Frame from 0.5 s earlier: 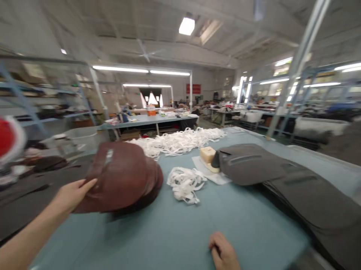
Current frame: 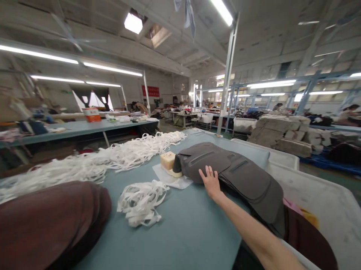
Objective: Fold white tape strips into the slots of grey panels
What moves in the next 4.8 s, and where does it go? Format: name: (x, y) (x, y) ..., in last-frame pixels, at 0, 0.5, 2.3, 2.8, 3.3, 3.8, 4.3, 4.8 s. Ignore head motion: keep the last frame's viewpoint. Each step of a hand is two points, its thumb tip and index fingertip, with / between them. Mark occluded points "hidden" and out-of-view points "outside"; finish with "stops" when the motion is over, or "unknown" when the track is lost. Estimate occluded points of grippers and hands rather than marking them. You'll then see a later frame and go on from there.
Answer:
grey slotted panel with brown leather face: (204, 164) (173, 251) outside outside stops
white tape strip: hidden hidden hidden (146, 218) (173, 249) outside outside outside
right hand: (208, 177)/(202, 172) outside outside (144, 223)/(150, 226) (178, 254)/(185, 256) outside outside outside

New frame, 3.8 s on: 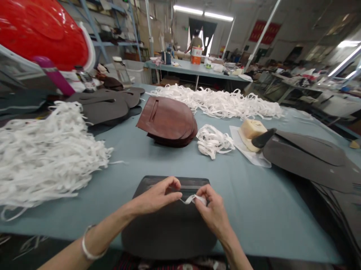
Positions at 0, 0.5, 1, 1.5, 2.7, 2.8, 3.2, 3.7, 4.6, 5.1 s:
grey slotted panel with brown leather face: (170, 218) (170, 218) (170, 218) (170, 218) (170, 218) (171, 213) (165, 213) (161, 215) (162, 217) (166, 221)
white tape strip: (191, 199) (180, 215) (168, 207) (171, 197) (177, 183) (177, 183) (174, 182) (183, 188) (174, 187) (176, 186)
right hand: (196, 199)/(199, 200) (187, 206)/(188, 201) (183, 206)/(188, 215) (196, 198)/(202, 207) (208, 186)/(207, 188) (208, 187)/(209, 186) (183, 188)/(183, 187) (164, 179)/(156, 178) (196, 188)/(194, 193) (123, 163)/(124, 166)

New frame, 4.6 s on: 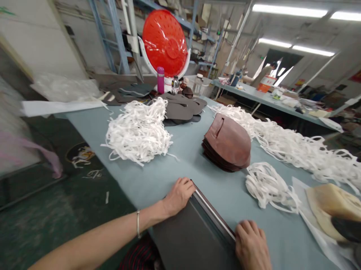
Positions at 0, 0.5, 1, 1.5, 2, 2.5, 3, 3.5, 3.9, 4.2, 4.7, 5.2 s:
grey slotted panel with brown leather face: (195, 236) (195, 244) (195, 244) (195, 244) (195, 244) (195, 244) (195, 244) (196, 239) (197, 241) (200, 249) (193, 232) (194, 227)
white tape strip: hidden (171, 156) (200, 199) (208, 229) (207, 223) (207, 223) (209, 224) (208, 224) (206, 220) (206, 221) (202, 208) (206, 219)
left hand: (194, 192)/(195, 192) (164, 155)/(168, 147) (189, 169)/(191, 160) (193, 205)/(190, 209) (189, 195)/(189, 198) (189, 195)/(187, 198) (188, 211)/(197, 205) (193, 226)/(203, 213) (192, 210)/(195, 198) (189, 193)/(190, 182) (187, 186)/(189, 180) (187, 191)/(195, 187)
right hand: (237, 231)/(232, 235) (179, 160)/(178, 163) (215, 205)/(212, 210) (232, 257)/(228, 261) (231, 254)/(228, 265) (232, 254)/(229, 264) (238, 261)/(234, 267) (238, 263)/(235, 259) (209, 230)/(207, 229) (213, 223)/(210, 220) (213, 222)/(211, 226) (193, 194)/(190, 188)

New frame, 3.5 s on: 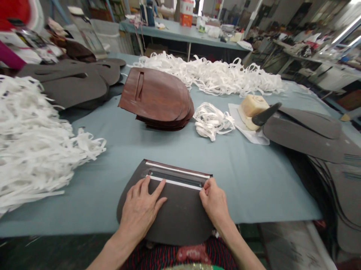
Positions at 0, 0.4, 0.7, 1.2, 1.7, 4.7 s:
grey slotted panel with brown leather face: (168, 202) (168, 204) (170, 209) (159, 202) (157, 199) (147, 196)
white tape strip: (176, 183) (172, 182) (170, 183) (161, 177) (167, 182) hidden
left hand: (162, 196)/(165, 180) (152, 186)/(151, 175) (139, 176)/(136, 165) (136, 171)/(134, 164) (138, 176)/(145, 165) (57, 166)/(59, 151)
right hand: (205, 190)/(202, 189) (175, 188)/(174, 189) (175, 182)/(172, 181) (176, 180)/(177, 183) (147, 172)/(143, 169) (127, 146)/(132, 152)

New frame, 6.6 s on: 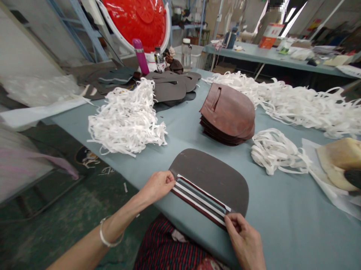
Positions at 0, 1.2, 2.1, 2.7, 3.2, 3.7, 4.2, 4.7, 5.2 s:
grey slotted panel with brown leather face: (210, 185) (207, 184) (213, 178) (214, 184) (212, 180) (215, 184) (213, 181) stops
white tape strip: (202, 191) (203, 191) (198, 175) (209, 187) (206, 185) (210, 187) (205, 183) (209, 185) (206, 182)
left hand: (174, 181)/(174, 184) (179, 203)/(188, 191) (185, 180)/(186, 172) (184, 178)/(187, 168) (186, 181)/(188, 171) (185, 179)/(189, 171) (187, 181)/(188, 171) (197, 193)/(205, 189) (210, 209)/(217, 194)
right hand: (227, 217)/(225, 223) (230, 219)/(230, 225) (213, 190)/(210, 192) (190, 174)/(185, 170) (224, 223)/(216, 210) (188, 180)/(186, 174) (219, 215)/(213, 204) (235, 226)/(225, 218) (222, 210)/(217, 199)

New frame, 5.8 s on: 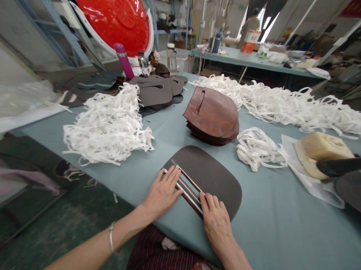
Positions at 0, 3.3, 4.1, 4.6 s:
grey slotted panel with brown leather face: (204, 180) (222, 111) stops
grey slotted panel: (350, 191) (249, 224) (235, 233) (232, 234)
left hand: (185, 193)/(186, 174) (225, 172)/(227, 179) (204, 193)/(205, 192) (197, 198)/(199, 191)
right hand: (208, 208)/(201, 193) (238, 258)/(237, 251) (278, 247)/(265, 225) (274, 256)/(263, 229)

